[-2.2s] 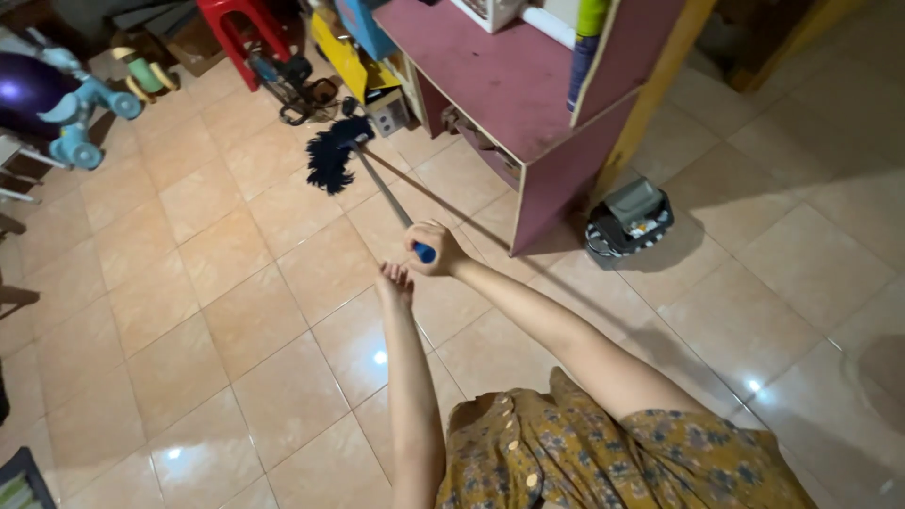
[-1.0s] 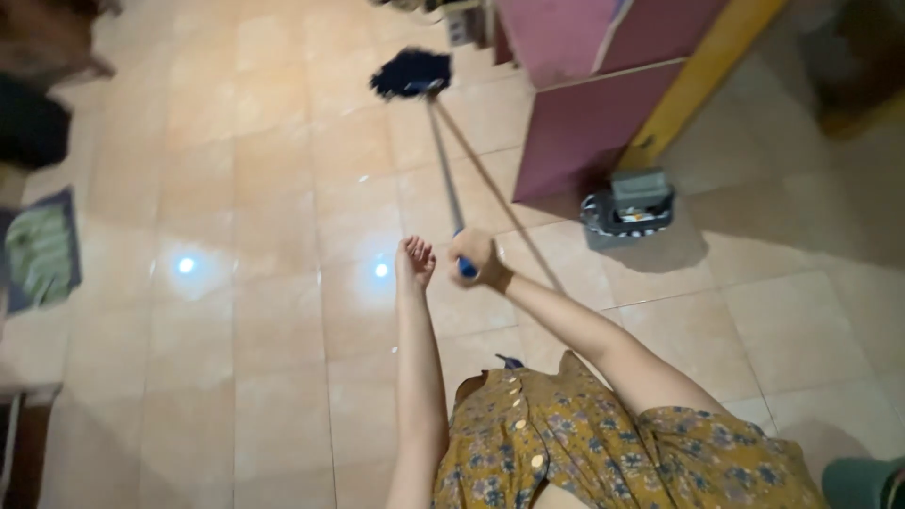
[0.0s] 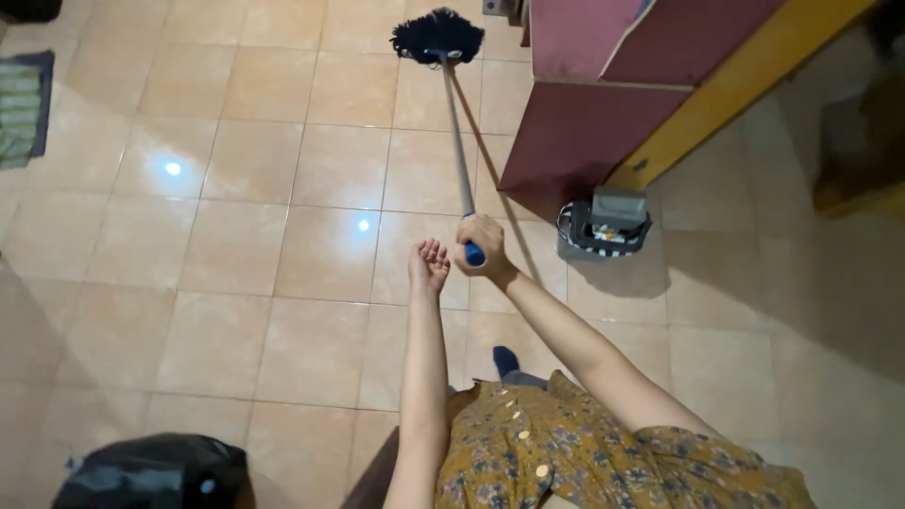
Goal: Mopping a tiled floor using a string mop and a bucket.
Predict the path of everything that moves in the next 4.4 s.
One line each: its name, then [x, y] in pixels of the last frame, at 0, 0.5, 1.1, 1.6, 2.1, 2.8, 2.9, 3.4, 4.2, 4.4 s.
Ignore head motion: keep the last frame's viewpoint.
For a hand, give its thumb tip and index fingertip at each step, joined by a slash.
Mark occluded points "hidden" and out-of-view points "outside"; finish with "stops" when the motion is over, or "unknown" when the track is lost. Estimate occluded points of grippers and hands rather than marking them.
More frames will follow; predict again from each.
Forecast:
string mop with dark blue head and metal handle: [457, 136] [461, 110] [370, 164] [330, 196] [328, 198] [322, 142] [320, 152] [343, 159] [271, 224] [252, 247]
left hand: [423, 231]/[436, 228] [420, 240]/[433, 232] [364, 216]/[378, 222] [349, 231]/[359, 239] [368, 239]/[378, 245] [354, 256]/[357, 252] [348, 241]/[351, 237] [364, 236]/[369, 231] [311, 255]/[312, 239] [303, 283]/[300, 270]
right hand: [462, 243]/[466, 242] [446, 218]/[450, 213] [377, 327]/[383, 315] [391, 335]/[394, 322] [407, 341]/[411, 332] [402, 232]/[399, 231] [404, 261]/[404, 256] [410, 234]/[411, 234] [334, 353]/[335, 341] [336, 394]/[335, 380]

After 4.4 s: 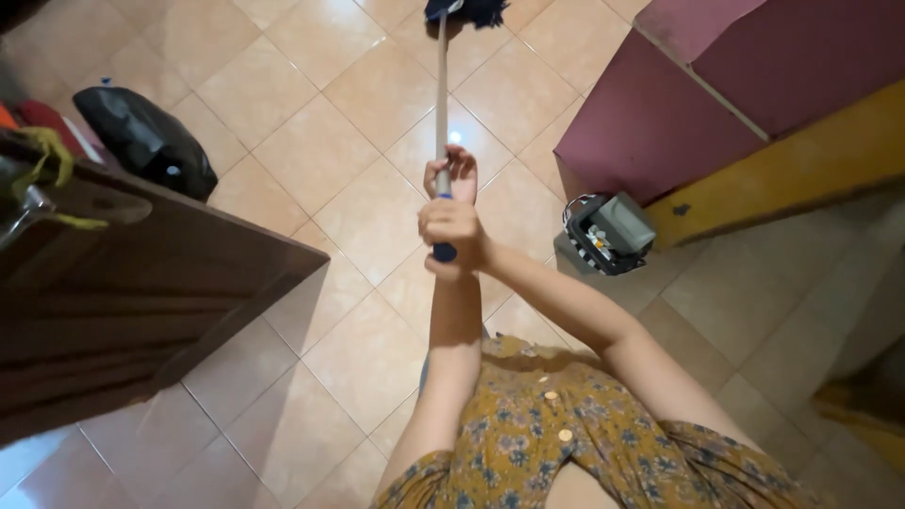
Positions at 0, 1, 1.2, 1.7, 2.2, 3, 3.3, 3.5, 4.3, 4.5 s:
string mop with dark blue head and metal handle: [441, 93] [399, 54] [408, 20] [374, 17] [388, 8] [355, 59] [355, 50] [355, 57] [358, 9] [350, 25]
left hand: [440, 157]/[445, 144] [383, 190]/[399, 190] [376, 187]/[385, 186] [406, 139]/[416, 132] [382, 160]/[391, 161] [373, 110]/[378, 113] [380, 116]/[383, 117] [381, 113]/[391, 106] [339, 168]/[360, 157] [341, 159]/[370, 144]
right hand: [428, 256]/[437, 245] [440, 158]/[435, 148] [440, 129]/[438, 121] [398, 189]/[403, 176] [415, 116]/[416, 107] [379, 191]/[382, 180] [392, 205]/[393, 189] [400, 202]/[401, 188] [406, 123]/[403, 113] [387, 153]/[386, 147]

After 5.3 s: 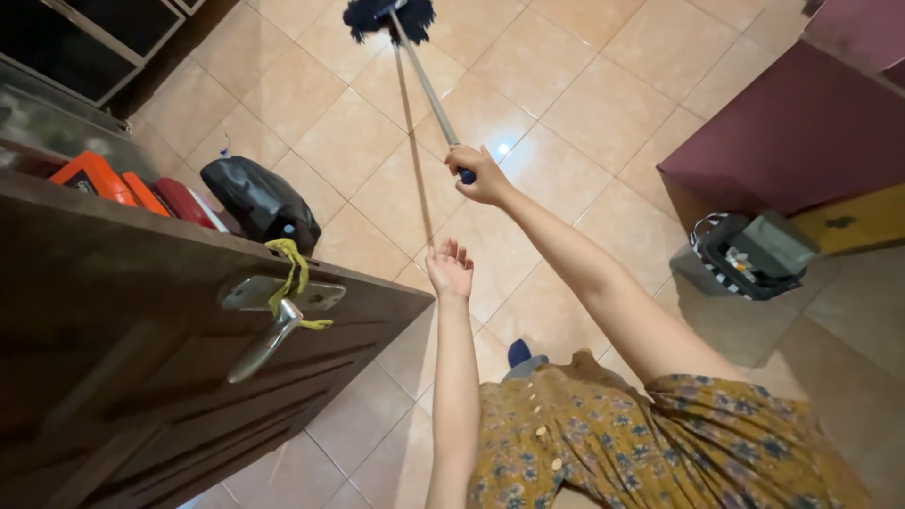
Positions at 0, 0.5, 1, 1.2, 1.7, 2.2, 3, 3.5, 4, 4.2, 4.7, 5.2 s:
string mop with dark blue head and metal handle: [424, 81] [416, 135] [398, 163] [383, 179] [369, 174] [379, 134] [397, 119] [358, 147] [360, 170] [348, 177] [371, 146] [350, 154]
left hand: [429, 245]/[448, 233] [426, 202]/[444, 194] [424, 210]/[429, 211] [413, 222]/[418, 221] [411, 246]/[425, 234] [407, 243]/[415, 241] [426, 230]/[438, 227] [382, 180]/[396, 182] [387, 190]/[388, 197] [381, 202]/[381, 206] [402, 243]/[414, 236] [371, 257]/[379, 252]
right hand: [459, 182]/[457, 173] [432, 256]/[436, 249] [445, 323]/[449, 315] [442, 339]/[443, 328] [418, 270]/[422, 270] [430, 236]/[432, 231] [459, 209]/[459, 202] [414, 275]/[416, 269] [435, 295]/[433, 287] [429, 302]/[428, 292] [443, 223]/[441, 218] [432, 250]/[431, 242]

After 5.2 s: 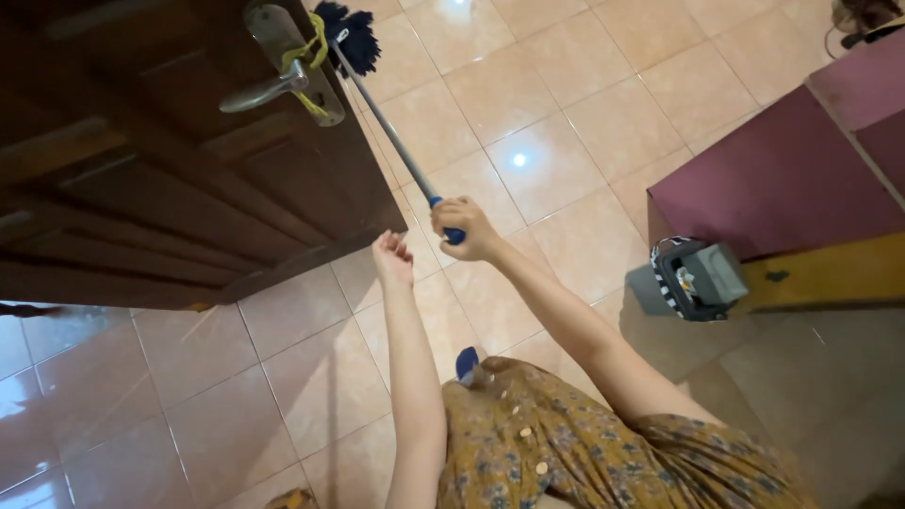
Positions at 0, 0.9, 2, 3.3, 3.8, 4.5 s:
string mop with dark blue head and metal handle: [383, 122] [450, 79] [447, 121] [436, 110] [494, 76] [448, 134]
left hand: [380, 230]/[388, 227] [418, 227]/[426, 225] [478, 163]/[477, 164] [445, 165]/[459, 167] [443, 187]/[451, 186] [456, 182]/[466, 183]
right hand: [445, 237]/[446, 229] [506, 177]/[507, 171] [474, 243]/[482, 239] [476, 244]/[486, 236] [526, 163]/[529, 160] [487, 256]/[500, 255]

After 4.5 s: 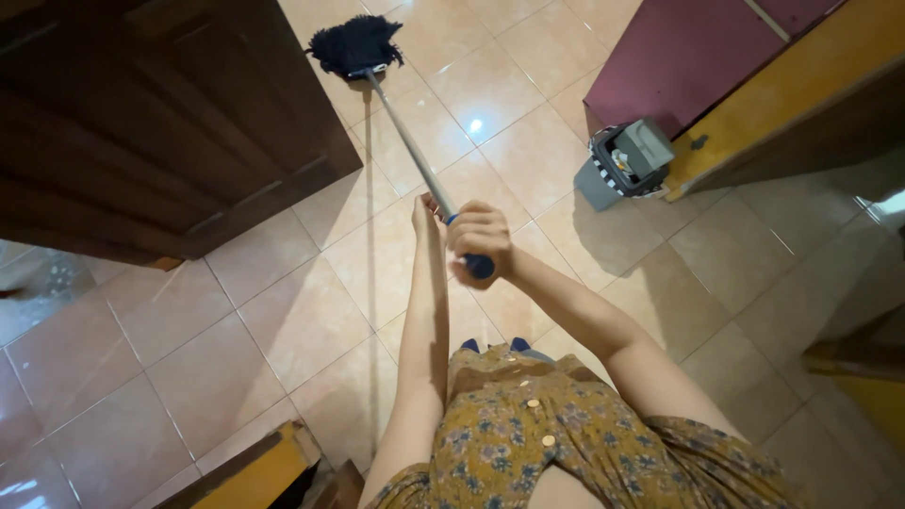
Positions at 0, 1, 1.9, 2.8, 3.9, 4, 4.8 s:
string mop with dark blue head and metal handle: [406, 139] [390, 179] [460, 201] [409, 195] [413, 177] [413, 191] [384, 197]
left hand: [423, 187]/[433, 187] [421, 199]/[422, 203] [499, 223]/[483, 215] [429, 297]/[423, 277] [418, 283]/[437, 269] [416, 285]/[431, 270] [409, 221]/[417, 226]
right hand: [450, 256]/[463, 254] [440, 327]/[443, 320] [494, 339]/[499, 343] [399, 324]/[405, 321] [403, 294]/[411, 291] [395, 318]/[405, 312] [400, 355]/[406, 342]

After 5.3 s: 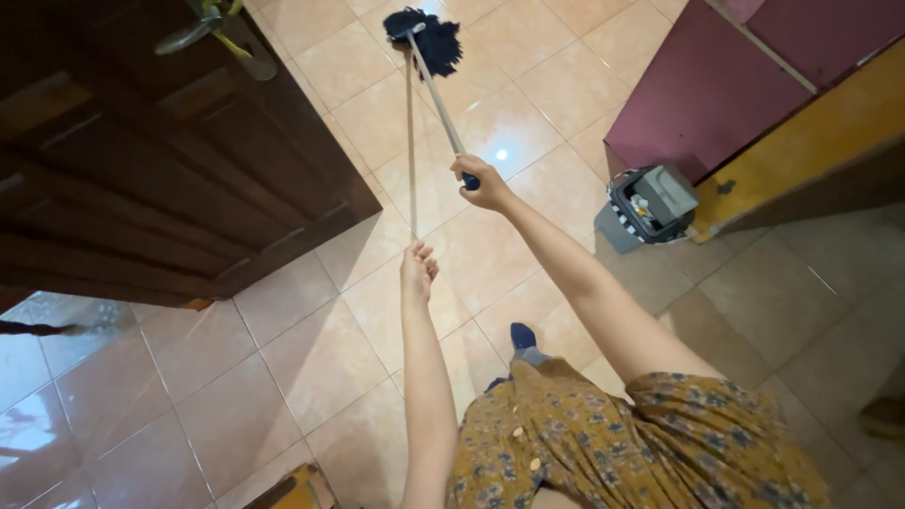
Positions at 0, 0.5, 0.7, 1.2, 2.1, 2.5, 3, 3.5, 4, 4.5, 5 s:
string mop with dark blue head and metal handle: [434, 93] [417, 135] [422, 149] [430, 136] [444, 184] [470, 188] [514, 151] [511, 169] [549, 129] [483, 164] [429, 196]
left hand: [412, 238]/[423, 237] [404, 215]/[414, 212] [410, 210]/[420, 206] [433, 211]/[432, 203] [435, 226]/[440, 205] [444, 248]/[449, 222] [446, 254]/[460, 250] [482, 220]/[499, 222] [458, 240]/[468, 235] [442, 226]/[470, 223] [401, 326]/[405, 317]
right hand: [461, 184]/[461, 175] [442, 227]/[453, 223] [446, 245]/[454, 242] [455, 220]/[457, 215] [376, 313]/[387, 305] [417, 302]/[425, 302] [499, 236]/[504, 233] [465, 302]/[474, 301] [524, 223]/[530, 212] [430, 292]/[444, 285] [405, 344]/[418, 336]

